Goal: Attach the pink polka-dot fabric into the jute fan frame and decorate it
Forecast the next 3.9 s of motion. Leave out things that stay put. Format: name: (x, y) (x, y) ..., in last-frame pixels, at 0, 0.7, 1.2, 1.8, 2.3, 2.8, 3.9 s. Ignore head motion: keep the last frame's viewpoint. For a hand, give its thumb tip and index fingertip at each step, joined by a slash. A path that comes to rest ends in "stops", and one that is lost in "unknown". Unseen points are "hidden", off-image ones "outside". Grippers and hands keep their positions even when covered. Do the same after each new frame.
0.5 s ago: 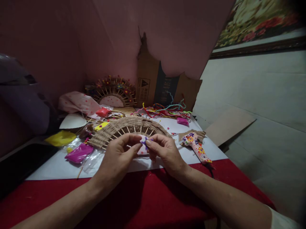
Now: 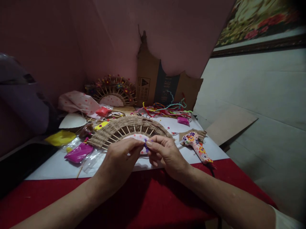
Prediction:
small purple yarn decoration: (145, 144) (145, 144) (144, 144) (142, 143) (142, 147) (143, 145) (152, 144)
floral-patterned glue gun: (196, 144) (196, 144) (196, 144) (196, 144) (196, 144) (196, 144) (198, 139)
left hand: (142, 147)/(147, 149) (143, 143)/(148, 142) (143, 138)/(146, 139) (143, 142)/(142, 143) (146, 146)/(142, 153) (146, 144)/(140, 153) (153, 143)/(148, 150)
right hand: (147, 142)/(150, 148) (149, 138)/(149, 146) (149, 139)/(150, 146) (144, 145)/(147, 149) (145, 145)/(148, 150) (145, 143)/(148, 149) (200, 133)/(197, 133)

